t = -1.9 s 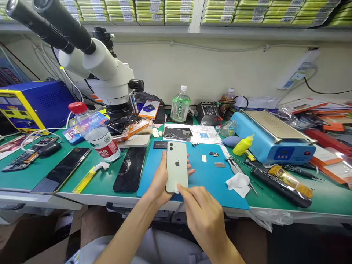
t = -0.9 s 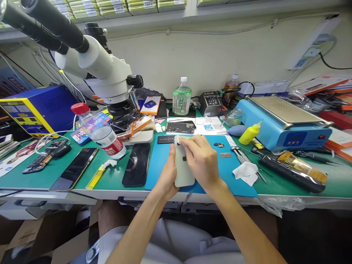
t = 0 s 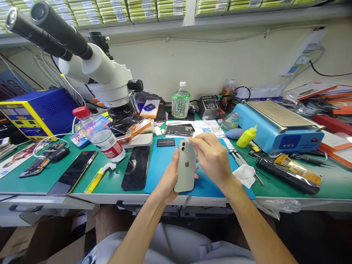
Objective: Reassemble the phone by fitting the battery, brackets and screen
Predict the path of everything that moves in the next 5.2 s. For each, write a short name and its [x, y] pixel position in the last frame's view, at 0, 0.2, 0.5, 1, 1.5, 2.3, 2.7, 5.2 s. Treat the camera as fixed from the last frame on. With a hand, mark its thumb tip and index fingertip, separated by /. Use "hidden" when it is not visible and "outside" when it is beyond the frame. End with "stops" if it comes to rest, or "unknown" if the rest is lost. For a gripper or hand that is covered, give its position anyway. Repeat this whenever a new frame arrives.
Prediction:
light green iPhone body: [186, 166] [184, 165] [174, 156] [180, 159] [178, 160] [187, 161] [187, 155] [176, 166]
small white cleaning wipe: [188, 139] [188, 139] [213, 157] [205, 163] [194, 160] [202, 167] [202, 148] [176, 159]
left hand: [177, 146]/[195, 157] [173, 145]/[193, 153] [153, 144]/[175, 138] [162, 150]/[182, 148] [163, 154]/[182, 147] [166, 155]/[186, 154] [174, 153]/[197, 152] [174, 162]/[185, 161]
right hand: [193, 141]/[183, 141] [195, 139]/[189, 141] [217, 158]/[214, 157] [211, 169]/[207, 163] [204, 167]/[196, 161] [205, 167]/[202, 165] [202, 146]/[198, 146] [193, 173]/[181, 162]

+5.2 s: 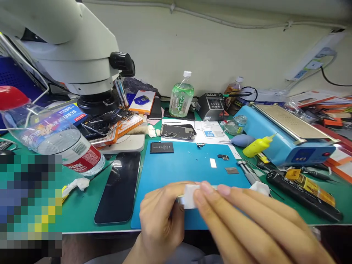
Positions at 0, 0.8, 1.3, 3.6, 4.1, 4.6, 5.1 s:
light green iPhone body: [185, 199] [183, 197] [200, 198] hidden hidden [175, 182] [192, 187]
small white cleaning wipe: [190, 196] [187, 200] [222, 196] [177, 202] [199, 200] [337, 208] [274, 156]
right hand: [222, 226]/[209, 217] [227, 221]/[204, 207] [243, 222]/[213, 201] [211, 232]/[192, 219] [219, 224]/[196, 208] [335, 208]/[310, 194] [274, 155]/[268, 153]

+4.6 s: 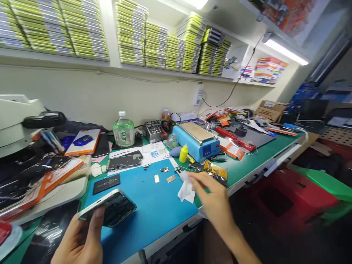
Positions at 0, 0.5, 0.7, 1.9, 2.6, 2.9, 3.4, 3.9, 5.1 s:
light green iPhone body: [109, 208] [124, 206] [123, 214] [133, 212] stops
small white cleaning wipe: [184, 176] [180, 155] [180, 163] [186, 172] [181, 164] [161, 162] stops
small black and silver phone component: [164, 169] [164, 169] [164, 169] [165, 168] [122, 198] [126, 207] [122, 210] [120, 204] [122, 206]
metal tweezers: [190, 180] [190, 180] [190, 180] [190, 180] [190, 180] [190, 180] [190, 180] [190, 180] [175, 182]
left hand: [100, 206]/[97, 211] [115, 200]/[93, 187] [117, 220]/[94, 195] [166, 169]/[165, 167] [122, 195]/[118, 196] [121, 204]/[117, 205] [117, 208]/[117, 208] [114, 205]/[115, 204] [120, 206]/[120, 206]
right hand: [191, 176]/[185, 173] [181, 155]/[182, 154] [181, 164]/[179, 160] [191, 170]/[185, 167] [186, 164]/[183, 162] [161, 158]/[163, 152] [195, 177]/[193, 177] [191, 186]/[195, 186] [167, 183]/[169, 182]

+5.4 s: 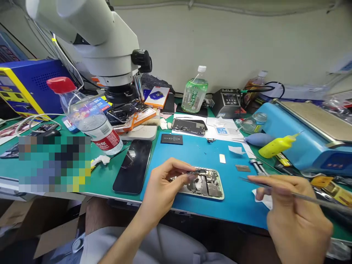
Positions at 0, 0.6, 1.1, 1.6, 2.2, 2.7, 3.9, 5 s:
small black and silver phone component: [194, 173] [186, 166] [143, 185] [157, 183] [156, 184] stops
metal tweezers: [294, 194] [271, 187] [257, 217] [212, 190] [196, 195] [191, 195] [194, 198] [195, 196]
left hand: [195, 173]/[193, 172] [185, 164]/[181, 164] [138, 177]/[154, 175] [153, 184]/[160, 178] [149, 186]/[157, 180] stops
right hand: [276, 179]/[251, 180] [261, 180]/[245, 177] [228, 197]/[214, 181] [202, 182]/[182, 178] [182, 189]/[170, 188] [175, 187]/[161, 189] stops

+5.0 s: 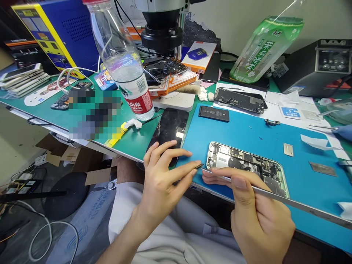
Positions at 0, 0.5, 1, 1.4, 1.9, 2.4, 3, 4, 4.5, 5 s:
light green iPhone body: [246, 169] [246, 169] [246, 169] [246, 169] [246, 169] [246, 169] [243, 175] [264, 148] [251, 142] [266, 145]
small black and silver phone component: [198, 166] [199, 166] [198, 167] [198, 167] [199, 142] [201, 133] hidden [196, 134] stops
metal tweezers: [275, 197] [272, 200] [273, 201] [274, 199] outside hidden hidden outside outside outside
left hand: [190, 165]/[201, 162] [190, 165]/[201, 162] [190, 165]/[201, 162] [190, 164]/[200, 163] [198, 148]/[208, 137] [221, 143]/[221, 135] [245, 182]/[237, 157] [253, 156]/[255, 148] [243, 152]/[250, 141] [251, 157]/[258, 146]
right hand: [232, 176]/[213, 174] [229, 177]/[212, 173] [229, 178]/[212, 175] [236, 179]/[217, 174] outside/[343, 204] outside unknown

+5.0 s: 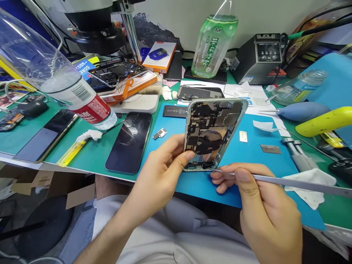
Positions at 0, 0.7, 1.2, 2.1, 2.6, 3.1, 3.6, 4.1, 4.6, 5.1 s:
light green iPhone body: [210, 135] [208, 135] [206, 135] [204, 137] [205, 137] [205, 137] [205, 137] [205, 137] [205, 136] [200, 137]
metal tweezers: [283, 183] [263, 153] [265, 155] [263, 155] [263, 158] [268, 157] [264, 159] [264, 159] [270, 161] [278, 163]
right hand: [240, 168]/[220, 173] [230, 153]/[218, 167] [234, 151]/[221, 164] [233, 152]/[221, 165] [234, 155]/[219, 166] [240, 155]/[223, 167] [238, 155]/[221, 167] [237, 155]/[220, 167] [242, 156]/[224, 166] [245, 157]/[225, 162]

